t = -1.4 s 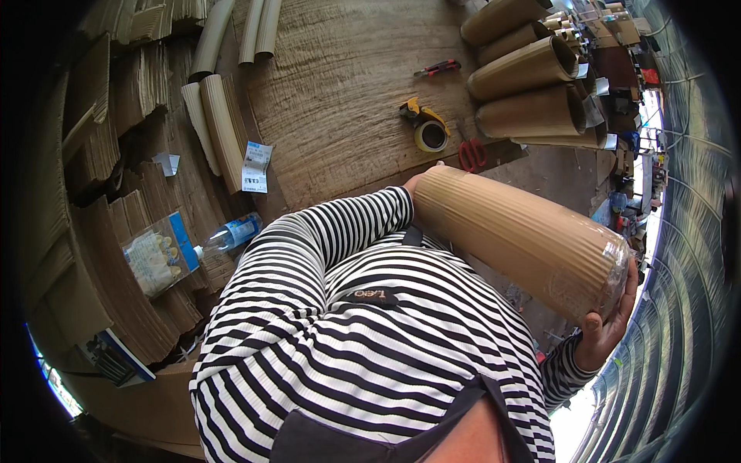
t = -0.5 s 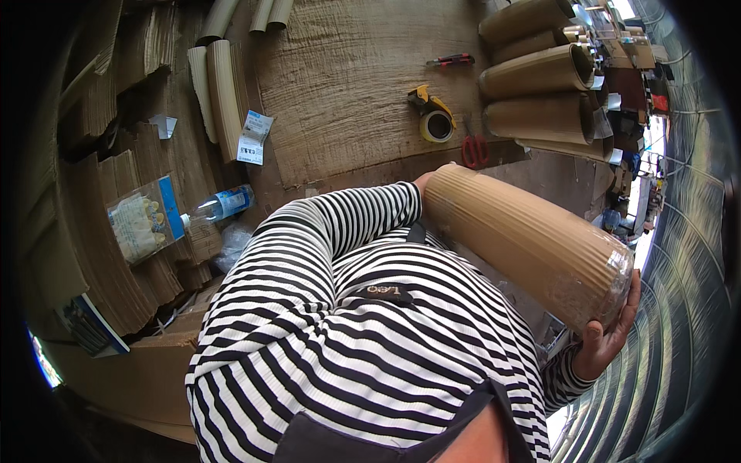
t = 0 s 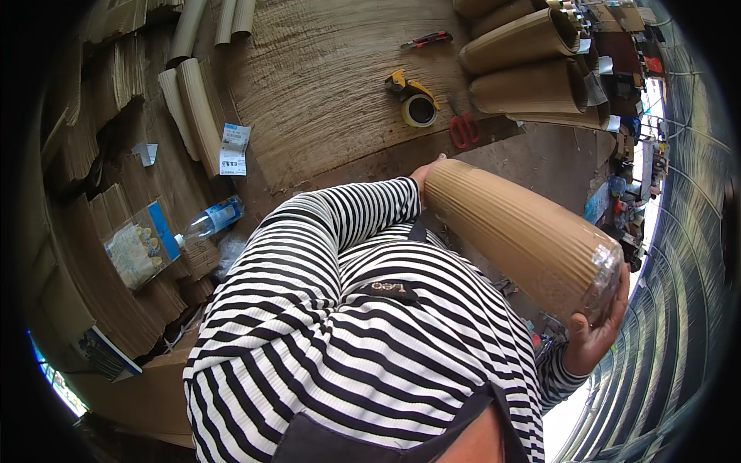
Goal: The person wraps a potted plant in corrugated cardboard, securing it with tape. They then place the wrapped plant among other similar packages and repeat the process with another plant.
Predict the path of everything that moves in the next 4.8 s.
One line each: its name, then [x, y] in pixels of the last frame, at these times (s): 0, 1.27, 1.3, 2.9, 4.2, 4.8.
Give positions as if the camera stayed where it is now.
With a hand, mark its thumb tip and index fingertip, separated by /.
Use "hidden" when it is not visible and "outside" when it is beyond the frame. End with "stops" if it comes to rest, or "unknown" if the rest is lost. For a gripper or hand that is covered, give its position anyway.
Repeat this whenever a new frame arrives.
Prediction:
plant wrapped in a corrugated cardboard tube: [523, 238] [521, 240] [519, 239] [412, 117] outside outside
right hand: [577, 325]/[624, 269] [573, 323]/[619, 282] [572, 321]/[620, 282] [464, 134]/[436, 124] [438, 137]/[426, 133] [438, 142]/[430, 136]

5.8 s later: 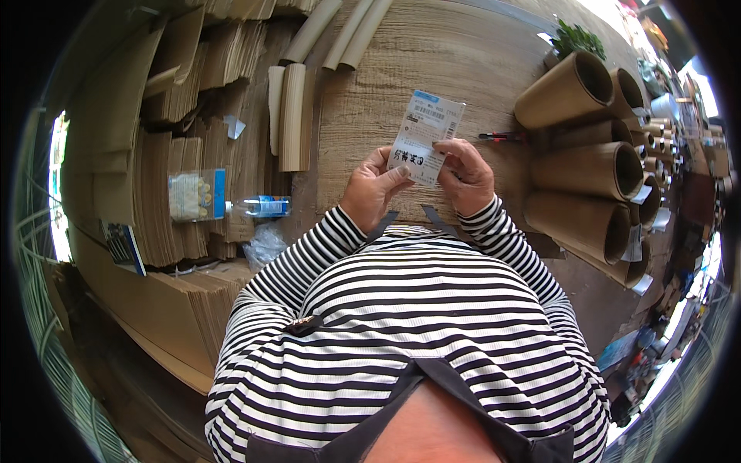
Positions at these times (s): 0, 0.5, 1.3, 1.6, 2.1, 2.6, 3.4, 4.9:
plant wrapped in a corrugated cardboard tube: [563, 93] [563, 93] [563, 93] [565, 98] [566, 103] [571, 106] [585, 110] [560, 98]
white and blue shipping label: [425, 138] [546, 163] [674, 136] [644, 93] [617, 80] [610, 80] [610, 86] [616, 79]
tape roll with yellow dispenser: [470, 193] [470, 193] [470, 193] [470, 193] [470, 193] [470, 193] [470, 193] [491, 173]
left hand: [403, 165]/[404, 150] [480, 186]/[497, 140] [587, 80]/[597, 64] [599, 92]/[600, 66] [600, 86]/[598, 69] [598, 90]/[602, 77] [595, 94]/[605, 88] [330, 219]/[328, 216]
right hand: [433, 172]/[436, 144] [510, 189]/[522, 172] [677, 142]/[691, 146] [649, 95]/[655, 97] [619, 84]/[622, 82] [618, 90]/[615, 81] [610, 88]/[607, 84] [498, 179]/[505, 163]

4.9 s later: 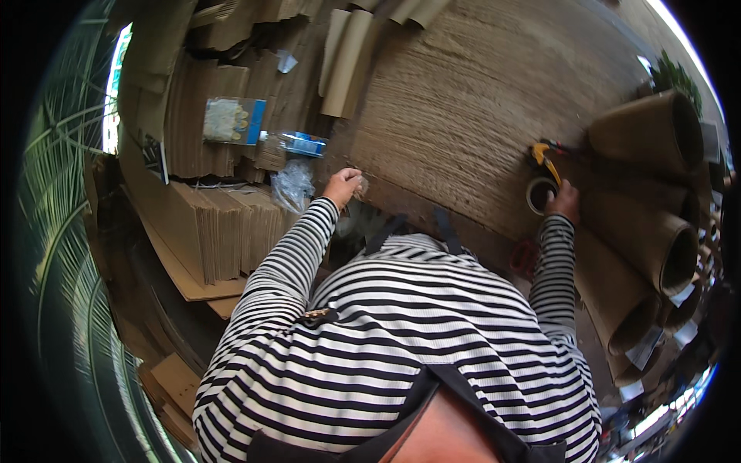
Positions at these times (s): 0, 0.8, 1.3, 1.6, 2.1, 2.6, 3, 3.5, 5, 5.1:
short curled cardboard piece: [348, 65] [440, 147] [506, 240] [366, 250] [398, 207] [434, 154] [438, 179] [358, 196] [351, 28] [351, 28]
left hand: [359, 176]/[359, 172] [408, 203]/[420, 191] [351, 245]/[352, 238] [325, 289]/[325, 283] [331, 307]/[329, 299] [333, 319]/[332, 311] [329, 313]/[327, 305] [333, 292]/[333, 283] [257, 109]/[244, 92] [251, 129]/[237, 114]
right hand: [548, 193]/[561, 180] [437, 173]/[443, 150] [495, 270]/[525, 258] [405, 270]/[405, 252] [416, 251]/[418, 229] [425, 196]/[428, 191] [420, 220]/[441, 201] [392, 224]/[397, 194] [444, 176]/[452, 160] [444, 174]/[451, 158]

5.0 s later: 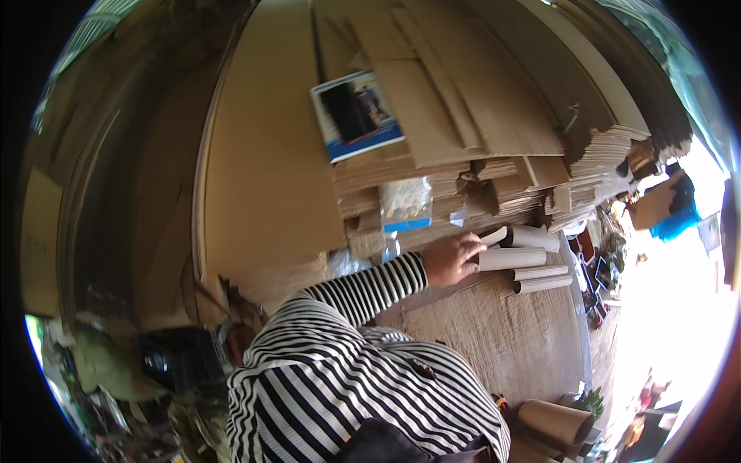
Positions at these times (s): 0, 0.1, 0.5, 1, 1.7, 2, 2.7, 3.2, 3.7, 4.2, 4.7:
long corrugated cardboard sheet: [266, 150] [266, 150] [264, 160] [262, 179] [268, 257] [235, 213] [246, 206] [241, 218] [254, 198] [264, 179] [255, 163]
left hand: [474, 269]/[483, 249] [456, 270]/[463, 249] [303, 244]/[296, 215] [304, 270]/[305, 254] [303, 329]/[305, 308] [250, 287]/[234, 287] [284, 281]/[286, 269] [287, 314]/[286, 301] [284, 327]/[275, 313] [265, 302]/[246, 281] [270, 288]/[250, 266]
right hand: [440, 373]/[447, 367] [442, 373]/[449, 365] [435, 384]/[439, 375] [433, 387]/[433, 378] [377, 303]/[368, 289] [384, 308]/[372, 286] [377, 321]/[376, 299] [337, 307]/[325, 293] [314, 315]/[325, 296] [298, 301]/[296, 287] [301, 284]/[303, 264]

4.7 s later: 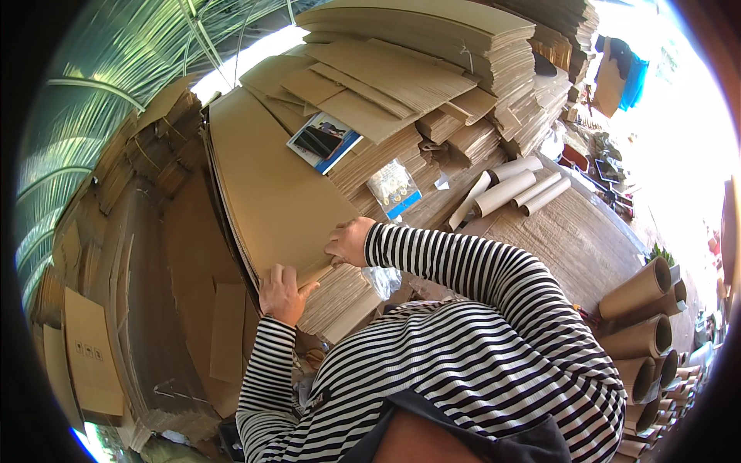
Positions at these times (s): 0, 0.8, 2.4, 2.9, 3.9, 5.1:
long corrugated cardboard sheet: [272, 191] [262, 203] [275, 220] [279, 223] [292, 234] [305, 217]
left hand: [318, 283]/[296, 272] [325, 273]/[305, 266] [323, 309]/[304, 294] [320, 313]/[304, 291] [324, 337]/[302, 325] [329, 343]/[309, 327]
right hand: [339, 264]/[334, 248] [353, 252]/[349, 236] [372, 272]/[358, 248] [378, 276]/[374, 249] [379, 307]/[370, 271] [382, 289]/[377, 278]

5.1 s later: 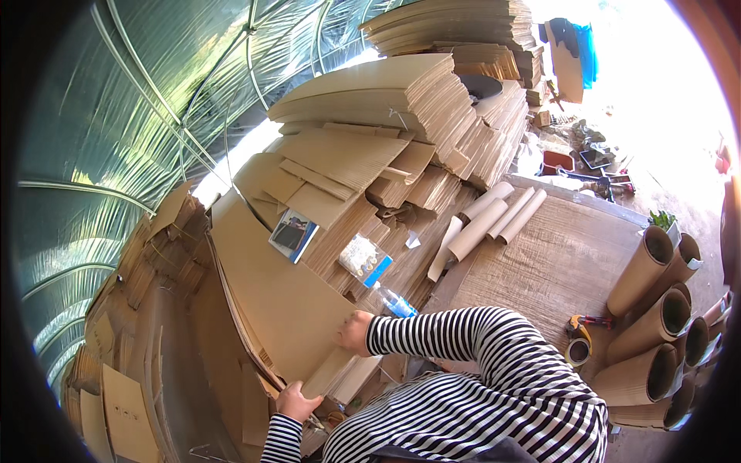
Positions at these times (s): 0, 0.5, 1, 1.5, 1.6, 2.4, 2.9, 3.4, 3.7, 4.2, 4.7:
long corrugated cardboard sheet: [280, 301] [282, 298] [280, 303] [286, 310] [287, 315] [252, 328] [292, 334] [294, 347] [284, 356] [444, 273] [497, 247]
left hand: [321, 398]/[303, 387] [321, 393]/[301, 381] [318, 392]/[302, 379] [325, 389]/[308, 377] [327, 395]/[312, 383] [284, 385]/[265, 376] [269, 393]/[288, 378] [242, 327]/[248, 314] [211, 343]/[199, 308] [373, 215]/[354, 156] [553, 105]/[565, 52]
right hand: [354, 348]/[348, 340] [350, 346]/[344, 339] [341, 340]/[334, 331] [361, 341]/[350, 332] [360, 345]/[347, 336] [260, 312]/[255, 310] [385, 354]/[370, 335] [421, 380]/[407, 355] [420, 381]/[409, 355] [494, 329]/[494, 313] [550, 266]/[560, 250]

